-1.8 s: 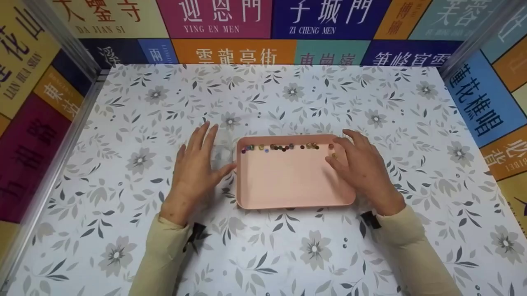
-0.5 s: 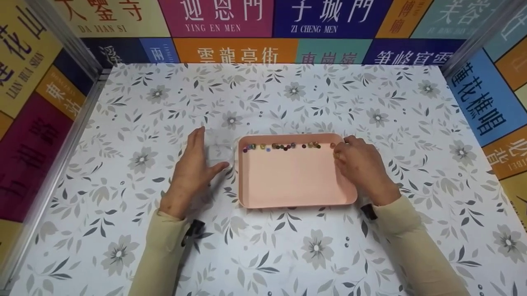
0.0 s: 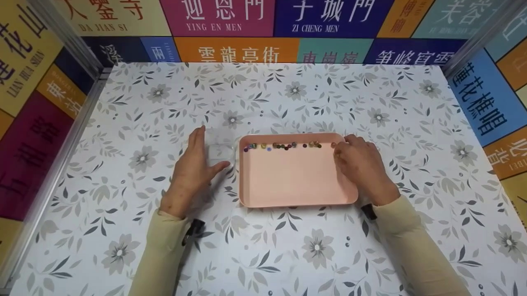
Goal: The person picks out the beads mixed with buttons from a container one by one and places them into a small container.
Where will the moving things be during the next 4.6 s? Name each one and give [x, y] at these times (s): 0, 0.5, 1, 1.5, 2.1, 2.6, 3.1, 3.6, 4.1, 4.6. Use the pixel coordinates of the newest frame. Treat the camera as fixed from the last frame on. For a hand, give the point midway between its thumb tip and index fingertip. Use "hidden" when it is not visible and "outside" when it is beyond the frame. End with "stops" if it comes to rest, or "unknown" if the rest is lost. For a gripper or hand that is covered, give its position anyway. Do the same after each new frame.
small pale bead: hidden [334, 149] [333, 149] [331, 145] [327, 143] [321, 142] [318, 142] [317, 143] stops
right hand: [341, 151] [340, 148] [339, 147] [336, 143] [332, 140] [326, 139] [323, 140] [322, 140] [318, 138] [318, 138]

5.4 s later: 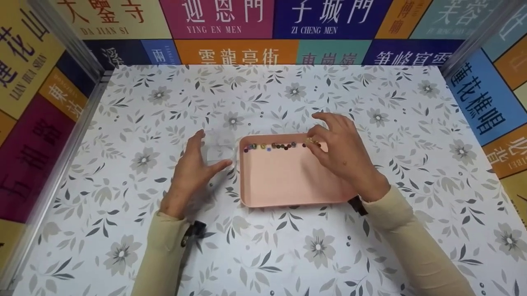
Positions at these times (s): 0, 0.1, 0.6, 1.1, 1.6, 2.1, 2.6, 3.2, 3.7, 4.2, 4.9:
small pale bead: [309, 139] [307, 139] [302, 140] [296, 140] [292, 140] [288, 140] [287, 142] [284, 143] [281, 143] [276, 144] [271, 144]
right hand: [313, 138] [312, 138] [305, 137] [300, 138] [296, 138] [292, 139] [290, 140] [288, 142] [286, 142] [281, 143] [275, 143]

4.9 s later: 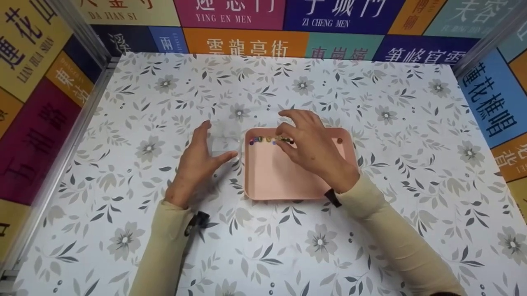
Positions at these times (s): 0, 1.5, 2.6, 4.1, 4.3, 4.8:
small pale bead: [278, 137] [262, 140] [256, 141] [245, 141] [243, 142] [239, 142]
right hand: [282, 137] [267, 140] [260, 140] [250, 141] [248, 142] [244, 141]

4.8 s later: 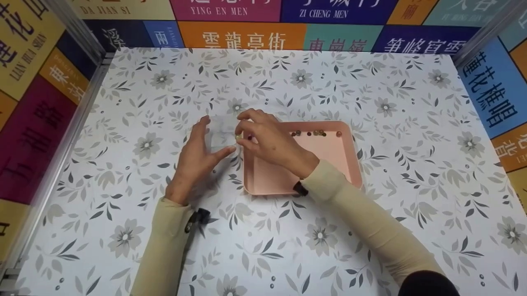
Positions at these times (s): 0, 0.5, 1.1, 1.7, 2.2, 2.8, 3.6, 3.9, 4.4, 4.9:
right hand: [242, 136] [238, 135] [238, 135] [239, 135] [247, 134] [259, 130] [281, 127] [287, 126] [302, 125] [315, 126]

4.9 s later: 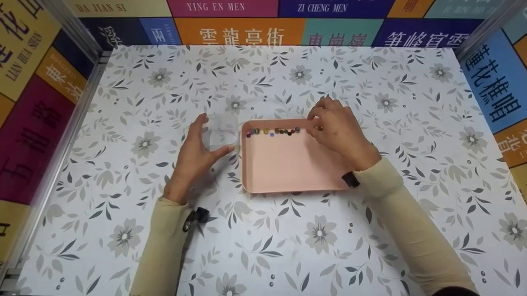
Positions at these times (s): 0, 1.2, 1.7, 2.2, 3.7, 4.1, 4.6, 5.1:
reddish-brown bead: hidden [338, 129] [338, 130] [338, 131] [334, 131] [332, 130] [330, 126] [328, 124]
right hand: [314, 123] [344, 125] [345, 128] [346, 129] [339, 130] [338, 128] [335, 124] [334, 123]

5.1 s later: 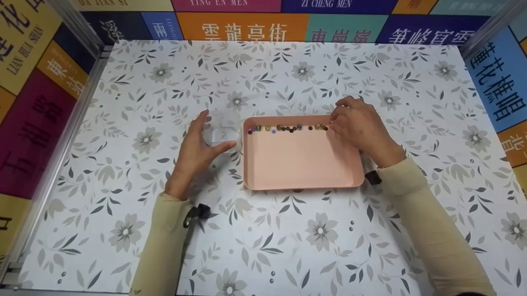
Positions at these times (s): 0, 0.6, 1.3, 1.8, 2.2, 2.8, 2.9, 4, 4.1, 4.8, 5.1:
reddish-brown bead: [331, 122] [330, 119] [329, 117] [326, 117] [325, 116] [321, 118] [321, 117] [310, 120] [309, 120] [307, 119] [304, 119]
right hand: [336, 120] [334, 117] [332, 116] [330, 116] [328, 116] [325, 117] [324, 117] [313, 119] [313, 119] [310, 118] [308, 119]

